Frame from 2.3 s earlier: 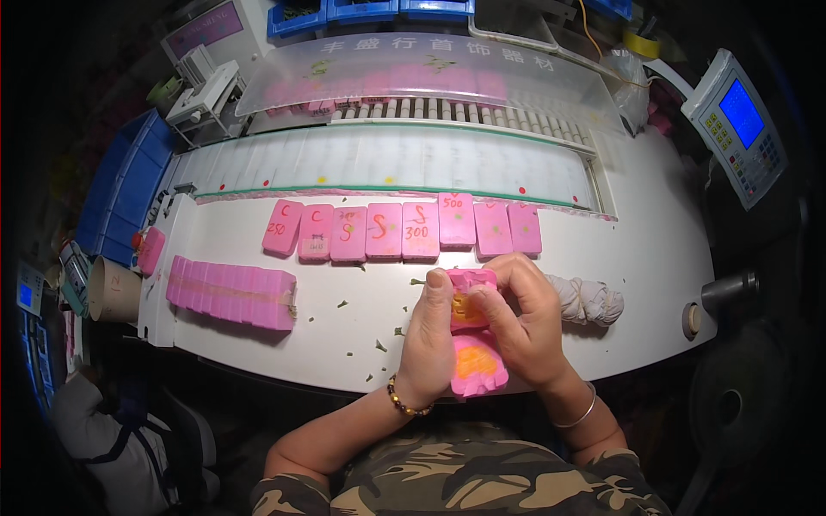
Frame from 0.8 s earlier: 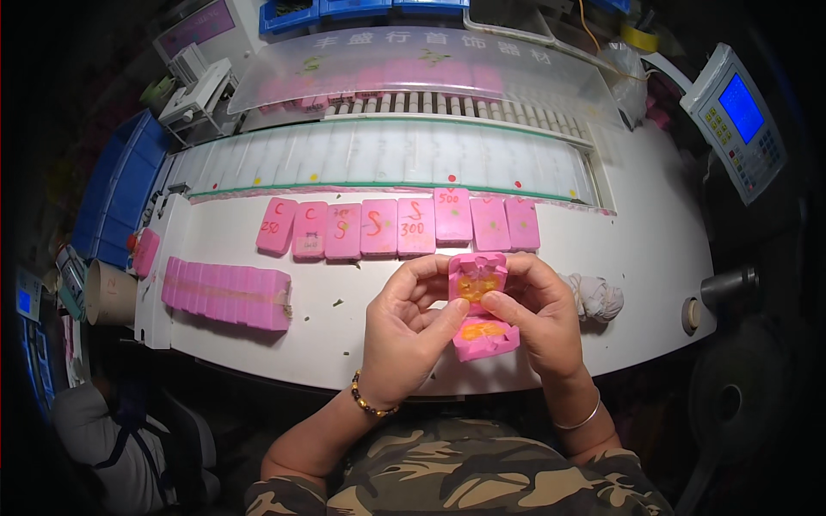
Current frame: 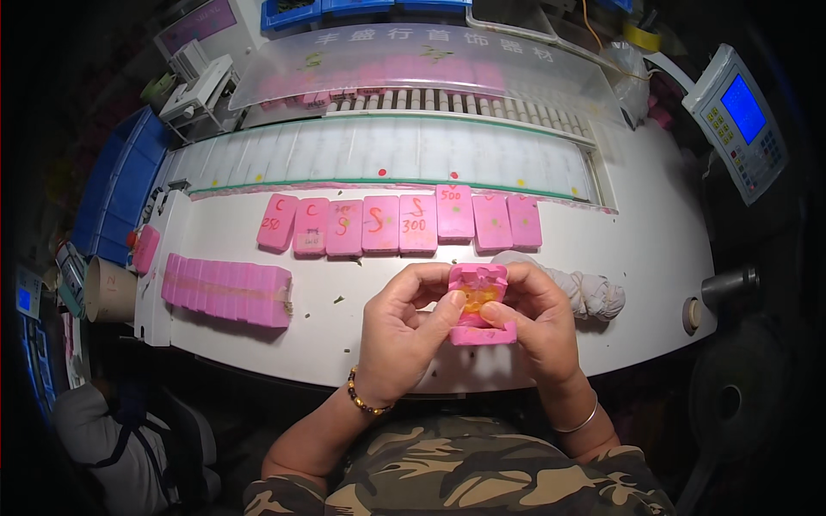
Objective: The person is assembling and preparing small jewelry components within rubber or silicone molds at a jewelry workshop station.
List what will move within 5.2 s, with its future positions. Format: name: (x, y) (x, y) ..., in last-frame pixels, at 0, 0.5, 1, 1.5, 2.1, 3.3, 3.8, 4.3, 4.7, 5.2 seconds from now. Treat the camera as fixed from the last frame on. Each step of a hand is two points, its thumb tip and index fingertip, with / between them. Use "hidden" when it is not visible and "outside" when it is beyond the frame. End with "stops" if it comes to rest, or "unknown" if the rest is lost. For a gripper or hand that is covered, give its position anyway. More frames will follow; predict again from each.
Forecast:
pink rubber mold with yellow cavity: (480, 306) (470, 309) (473, 317) (468, 315) (474, 313) (481, 310) (477, 307) (489, 306) (485, 292) (497, 301)
left hand: (458, 297)/(459, 272) (449, 293)/(453, 275) (458, 308)/(449, 264) (455, 308)/(444, 260) (460, 311)/(451, 265) (468, 307)/(456, 258) (459, 300)/(452, 258) (466, 305)/(464, 270) (452, 286)/(459, 265) (468, 311)/(473, 278)
right hand: (484, 310)/(485, 281) (477, 316)/(480, 285) (474, 309)/(478, 279) (474, 315)/(479, 277) (487, 303)/(485, 278) (490, 293)/(487, 276) (478, 312)/(483, 274) (490, 301)/(487, 273) (492, 296)/(486, 260) (490, 323)/(495, 284)

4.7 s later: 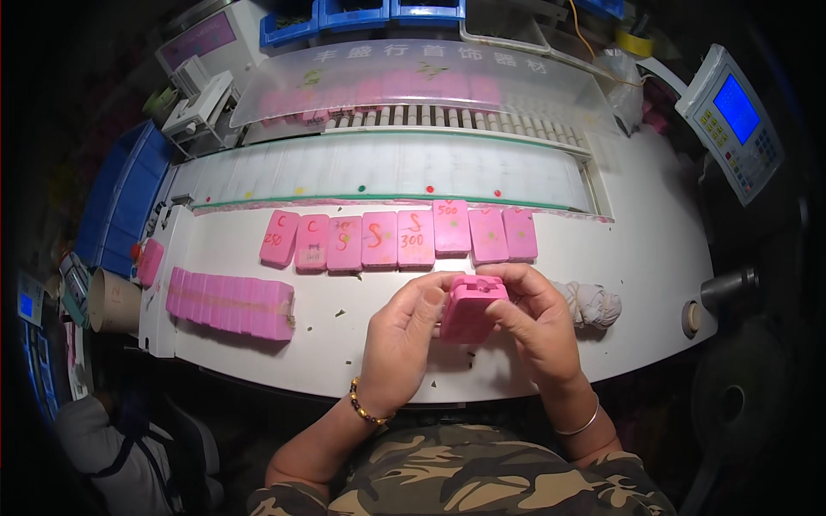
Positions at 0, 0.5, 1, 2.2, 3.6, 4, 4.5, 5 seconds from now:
pink rubber mold with yellow cavity: (474, 307) (483, 316) hidden (257, 152) (194, 121) stops
pink rubber ring mold with round hole: hidden hidden hidden hidden hidden (385, 136) (488, 252) (512, 294)
left hand: (448, 299)/(455, 278) (464, 323)/(469, 291) (454, 303)/(427, 260) (281, 155)/(264, 144) (379, 116)/(370, 85) (395, 159)/(383, 113) (462, 314)/(443, 243) (486, 312)/(499, 320)
right hand: (487, 308)/(481, 273) (486, 334)/(491, 296) (481, 254)/(482, 223) (523, 259)/(511, 214) (433, 291)/(421, 254) (453, 261)/(451, 218) (483, 271)/(465, 222) (491, 309)/(489, 250)

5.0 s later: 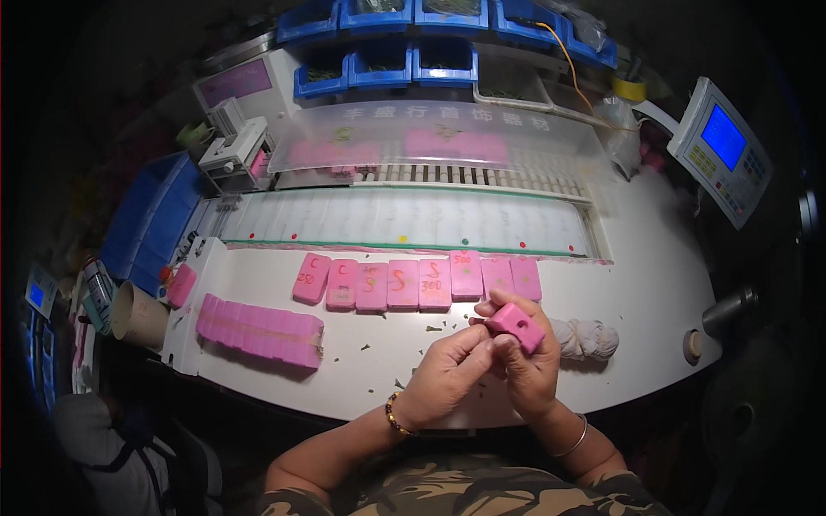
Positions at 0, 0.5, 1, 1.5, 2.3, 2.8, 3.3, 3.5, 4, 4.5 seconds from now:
pink rubber ring mold with round hole: (516, 328) (563, 295) (484, 333) (455, 306) (468, 326) (463, 320) (476, 343) (484, 346) (475, 330) (485, 351)
small pink rubber mold plug: hidden (458, 353) hidden hidden hidden (412, 349) stops
green wax ring: hidden hidden hidden (447, 284) (473, 310) (492, 294) (524, 283) (519, 290) (492, 272) (506, 293)
left hand: (494, 344)/(506, 352) (451, 359)/(447, 363) (488, 365)/(483, 284) (423, 273)/(440, 241) (445, 277)/(468, 288) (422, 261)/(463, 270) (484, 297)/(490, 286) (488, 306)/(492, 294) (469, 296)/(471, 290) (486, 309)/(489, 310)
right hand: (499, 340)/(497, 291) (608, 275)/(560, 256) (476, 358)/(489, 298) (462, 375)/(480, 337) (465, 322)/(479, 282) (496, 294)/(505, 280) (523, 274)/(505, 270) (518, 284)/(494, 283) (500, 290)/(483, 280) (498, 304)/(498, 294)

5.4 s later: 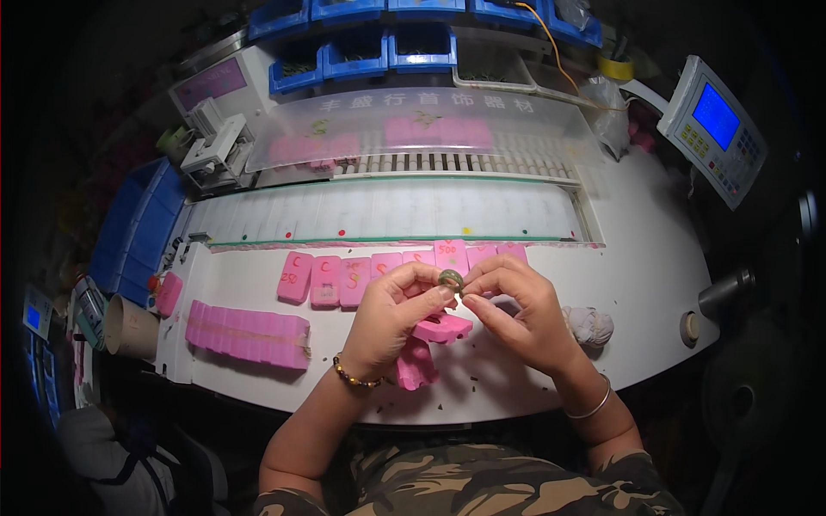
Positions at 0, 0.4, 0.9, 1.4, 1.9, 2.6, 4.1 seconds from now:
pink rubber ring mold with round hole: (429, 341) (424, 335) (292, 153) (438, 235) (438, 294) (455, 329) (422, 297)
green wax ring: (450, 280) (442, 265) hidden hidden hidden hidden hidden
white cloth powder pouch: (581, 325) (581, 325) (581, 325) (581, 325) (581, 325) (581, 325) (524, 324)
left hand: (448, 293)/(451, 282) (443, 280)/(452, 276) (327, 106)/(332, 120) (440, 160)/(467, 190) (418, 237)/(468, 252) (439, 285)/(479, 313) (407, 247)/(442, 255)
right hand: (471, 303)/(472, 296) (458, 287)/(454, 298) (461, 286)/(458, 285) (454, 321)/(463, 279) (455, 343)/(435, 316) (475, 312)/(480, 281) (531, 341)/(515, 287)

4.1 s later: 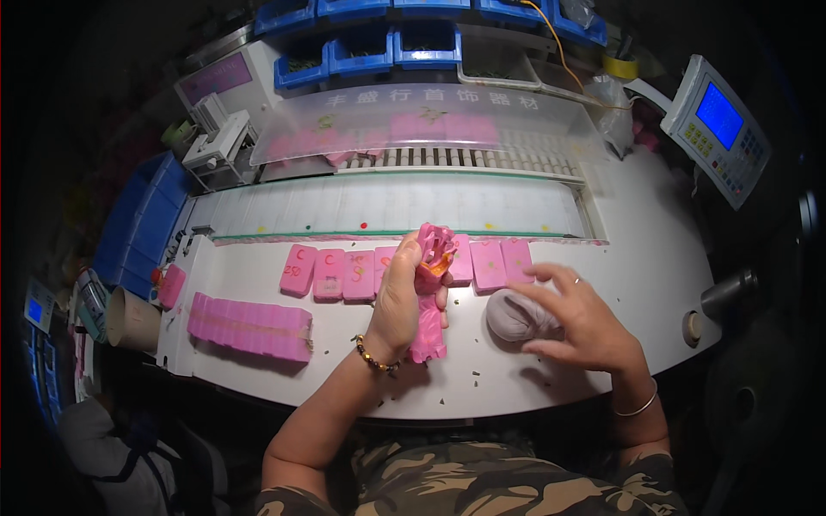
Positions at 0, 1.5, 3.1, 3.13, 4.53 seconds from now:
pink rubber ring mold with round hole: (431, 289) (421, 281) (367, 315) (366, 315) (462, 280)
small pink rubber mold plug: hidden hidden (505, 285) (499, 290) (463, 298)
white cloth powder pouch: (532, 319) (552, 215) (503, 351) stops
left hand: (417, 238)/(452, 248) (404, 234)/(443, 218) (345, 253)/(376, 251) (345, 254)/(377, 251) (453, 311)/(459, 236)
right hand: (538, 337)/(524, 282) (543, 262)/(504, 221) (503, 297)/(486, 283) (497, 302)/(480, 289) (470, 310)/(468, 294)

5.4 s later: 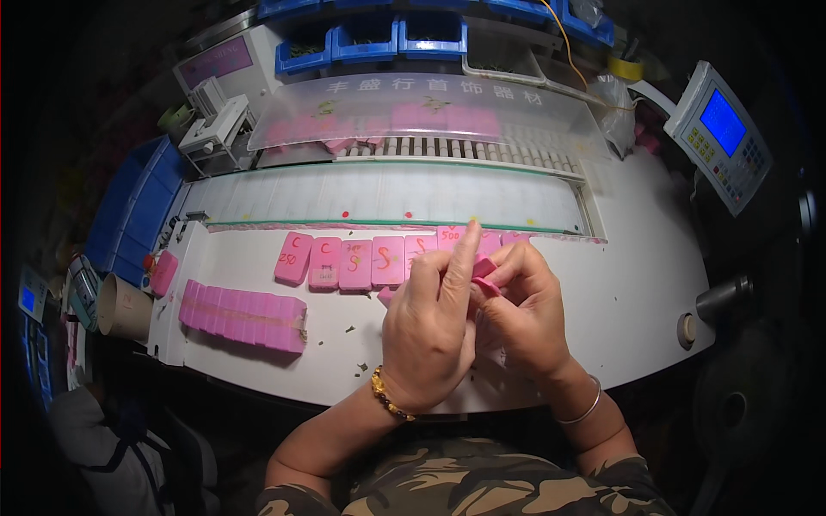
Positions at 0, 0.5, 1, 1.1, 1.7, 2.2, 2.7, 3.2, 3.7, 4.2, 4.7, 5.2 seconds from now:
pink rubber ring mold with round hole: (479, 271) (466, 286) (451, 294) (455, 307) (465, 324) (469, 310) (460, 294) (478, 289) (505, 327) (398, 238) (295, 186) (307, 174)
small pink rubber mold plug: (485, 285) (481, 281) (479, 288) (478, 289) (475, 298) hidden hidden hidden hidden hidden hidden hidden
left hand: (460, 303)/(472, 226) (483, 318)/(452, 256) (431, 271)/(460, 266) (421, 254)/(488, 278) (454, 276)/(469, 281) (457, 274)/(461, 264) (441, 265)/(464, 264) (466, 293)/(471, 266) (480, 383)/(484, 307) (404, 268)/(381, 235) (308, 201)/(283, 189) (314, 182)/(296, 176)
right hand: (469, 291)/(486, 282) (501, 263)/(515, 267) (495, 269)/(482, 237) (486, 276)/(474, 250) (494, 285)/(480, 272) (484, 291)/(476, 267) (497, 268)/(475, 252) (479, 302)/(487, 269) (536, 342)/(504, 304) (491, 345)/(483, 287) (558, 296)/(558, 245) (686, 212)/(693, 195)

